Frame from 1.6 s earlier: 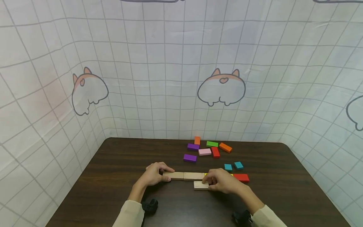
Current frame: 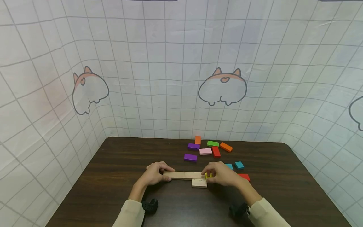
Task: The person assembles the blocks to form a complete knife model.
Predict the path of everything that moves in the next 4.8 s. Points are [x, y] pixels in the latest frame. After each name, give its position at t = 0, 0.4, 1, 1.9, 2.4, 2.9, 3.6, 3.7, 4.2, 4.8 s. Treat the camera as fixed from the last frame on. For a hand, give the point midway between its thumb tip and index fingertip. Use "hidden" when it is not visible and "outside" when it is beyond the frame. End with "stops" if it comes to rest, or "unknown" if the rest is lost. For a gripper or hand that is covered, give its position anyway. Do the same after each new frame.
red rectangular block: [216, 151] [216, 151] [216, 151] [217, 153] [220, 153] [225, 160] [222, 181] [221, 183] [219, 187] [219, 187]
right hand: [203, 175] [210, 157] [213, 150] [215, 151] [218, 152] [224, 160] [221, 179] [220, 181] [219, 184] [220, 184]

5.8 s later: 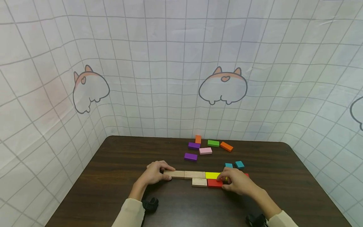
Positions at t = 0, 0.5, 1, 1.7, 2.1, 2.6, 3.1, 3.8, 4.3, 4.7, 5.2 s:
pink rectangular block: [206, 151] [206, 151] [206, 151] [206, 151] [206, 151] [205, 152] [209, 154] [221, 161] [230, 171] [233, 179] [233, 184]
right hand: [217, 181] [216, 181] [217, 178] [208, 150] [207, 149] [205, 150] [207, 152] [219, 160] [227, 169] [231, 177] [231, 180]

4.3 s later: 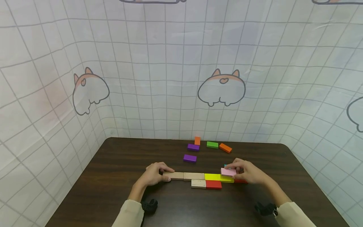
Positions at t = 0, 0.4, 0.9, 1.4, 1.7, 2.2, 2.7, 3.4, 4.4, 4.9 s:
pink rectangular block: [229, 172] [233, 181] [232, 185] [231, 185] stops
right hand: [226, 170] [230, 178] [230, 182] [229, 183] [228, 183] [230, 182] [230, 182] [232, 175] [236, 164] [241, 165]

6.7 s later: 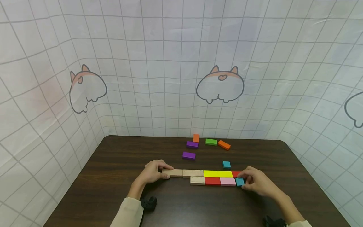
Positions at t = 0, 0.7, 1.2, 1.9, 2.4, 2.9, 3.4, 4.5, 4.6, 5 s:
purple rectangular block: [189, 155] [189, 155] [189, 155] [189, 155] [189, 155] [189, 155] [189, 155] [190, 157] [191, 158] [200, 163]
right hand: [237, 180] [236, 180] [236, 180] [236, 177] [229, 164] [202, 155] [192, 154] [191, 156] [192, 156] [200, 162]

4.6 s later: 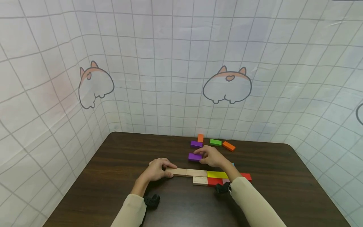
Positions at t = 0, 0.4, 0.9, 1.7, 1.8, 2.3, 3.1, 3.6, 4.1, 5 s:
purple rectangular block: [195, 158] [204, 163] [216, 179] [214, 191] [213, 190] [206, 189] [203, 189] stops
right hand: [196, 156] [205, 162] [216, 176] [214, 189] [213, 189] [207, 187] [205, 186] [203, 186] [203, 186] [220, 158]

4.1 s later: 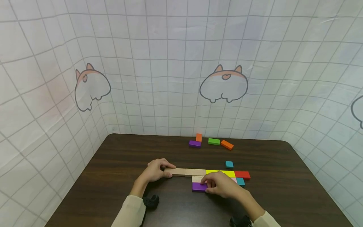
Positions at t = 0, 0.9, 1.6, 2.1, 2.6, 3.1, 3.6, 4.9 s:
orange rectangular block: [227, 144] [227, 144] [227, 144] [227, 145] [228, 147] [229, 147] [231, 154] [222, 187]
right hand: [202, 185] [218, 157] [227, 144] [226, 144] [227, 146] [228, 146] [230, 153] [221, 186]

